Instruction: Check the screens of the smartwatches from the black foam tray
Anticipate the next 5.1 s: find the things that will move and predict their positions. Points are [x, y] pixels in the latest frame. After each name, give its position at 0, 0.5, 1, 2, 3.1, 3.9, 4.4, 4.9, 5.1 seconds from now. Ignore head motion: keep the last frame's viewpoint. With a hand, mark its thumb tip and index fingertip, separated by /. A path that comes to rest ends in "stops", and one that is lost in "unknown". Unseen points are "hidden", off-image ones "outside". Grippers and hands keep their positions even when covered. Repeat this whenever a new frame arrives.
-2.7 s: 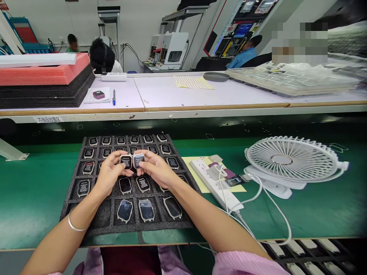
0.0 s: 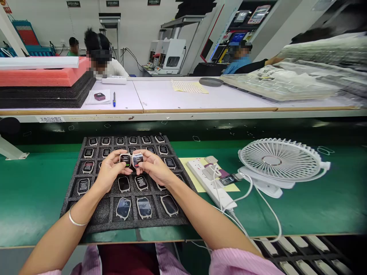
silver square smartwatch: [125, 160] [117, 158] [99, 154] [121, 159] stops
silver square smartwatch: [138, 160] [138, 169] [136, 164] [134, 159] stops
right hand: [136, 165]/[134, 154] [140, 187]/[133, 157] unknown

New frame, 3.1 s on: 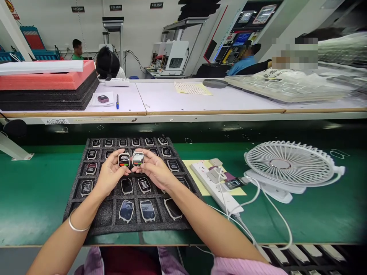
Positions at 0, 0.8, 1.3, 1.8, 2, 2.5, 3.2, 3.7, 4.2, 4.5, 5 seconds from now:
silver square smartwatch: [124, 160] [124, 160] [124, 161] [124, 162] [125, 161] [127, 163] [127, 162] [122, 139] [117, 78] [117, 70] [119, 73]
silver square smartwatch: [138, 158] [137, 159] [137, 159] [137, 159] [138, 159] [140, 160] [139, 160] [140, 139] [151, 70] [154, 59] [158, 61]
left hand: [130, 167]/[124, 151] [128, 168]/[125, 150] [128, 168]/[125, 150] [129, 167]/[125, 152] [128, 167]/[126, 151] [128, 165]/[128, 153] [125, 166]/[126, 152] [126, 148]/[122, 126] [130, 94]/[117, 48] [130, 88]/[117, 36] [134, 88]/[120, 37]
right hand: [139, 166]/[136, 151] [139, 167]/[135, 152] [138, 167]/[135, 152] [136, 167]/[134, 153] [137, 167]/[135, 152] [136, 162]/[136, 154] [135, 166]/[135, 153] [144, 131]/[137, 128] [152, 87]/[147, 51] [154, 79]/[147, 35] [158, 80]/[151, 38]

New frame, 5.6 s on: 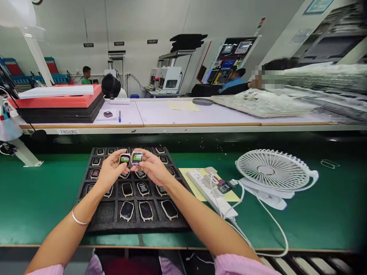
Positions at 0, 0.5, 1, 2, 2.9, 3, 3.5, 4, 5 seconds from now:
silver square smartwatch: [124, 160] [126, 164] [126, 166] stops
silver square smartwatch: [137, 158] [138, 162] [137, 164] stops
left hand: [129, 164]/[126, 151] [131, 167]/[127, 156] [128, 167]/[127, 158] [128, 170]/[127, 159] [128, 171]/[128, 159] [129, 173]/[128, 159] stops
right hand: [137, 164]/[134, 151] [137, 165]/[135, 156] [136, 169]/[134, 159] [139, 171]/[136, 160] stops

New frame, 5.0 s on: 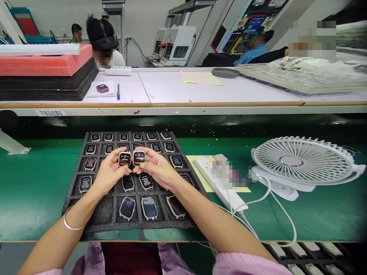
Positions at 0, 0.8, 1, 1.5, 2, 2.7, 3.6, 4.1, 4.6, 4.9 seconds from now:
left hand: [131, 168]/[126, 149] [130, 164]/[127, 153] [128, 165]/[127, 153] [131, 162]/[127, 156] [130, 165]/[127, 153] [130, 162]/[127, 158] [131, 169]/[127, 152] [131, 162]/[126, 157] stops

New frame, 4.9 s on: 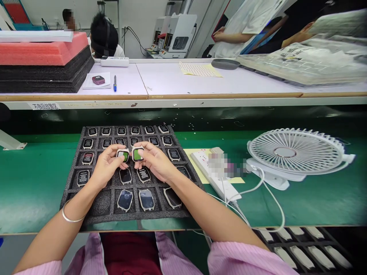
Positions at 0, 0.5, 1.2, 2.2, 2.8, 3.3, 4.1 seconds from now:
silver square smartwatch: [123, 155] [122, 152] [123, 152] [122, 158] [116, 154] [73, 194] [72, 207]
silver square smartwatch: [138, 154] [136, 151] [137, 150] [141, 155] [137, 152] [111, 194] hidden
left hand: [127, 157]/[124, 148] [126, 156]/[122, 145] [125, 157]/[122, 142] [124, 152]/[123, 150] [123, 154]/[118, 147] [81, 195]/[80, 181] [114, 205]/[110, 199]
right hand: [136, 153]/[135, 147] [136, 156]/[134, 144] [138, 160]/[136, 142] [138, 149]/[136, 148] [138, 161]/[134, 143] [112, 206]/[100, 185] [142, 195]/[151, 195]

